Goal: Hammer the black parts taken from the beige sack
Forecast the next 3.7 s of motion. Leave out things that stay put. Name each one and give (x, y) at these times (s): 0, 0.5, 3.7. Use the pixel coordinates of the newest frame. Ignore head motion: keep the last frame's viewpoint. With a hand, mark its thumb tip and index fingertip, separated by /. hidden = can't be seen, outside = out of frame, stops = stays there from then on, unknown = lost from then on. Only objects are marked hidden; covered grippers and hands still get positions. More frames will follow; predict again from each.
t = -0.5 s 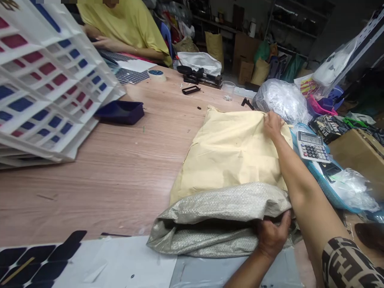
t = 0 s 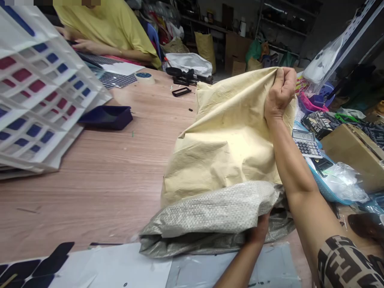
beige woven sack: (225, 168) (220, 175) (217, 143)
left hand: (271, 201)/(262, 195) (268, 194)/(255, 185) unknown
right hand: (286, 69)/(273, 72) (272, 106)/(265, 117) (270, 118)/(266, 118)

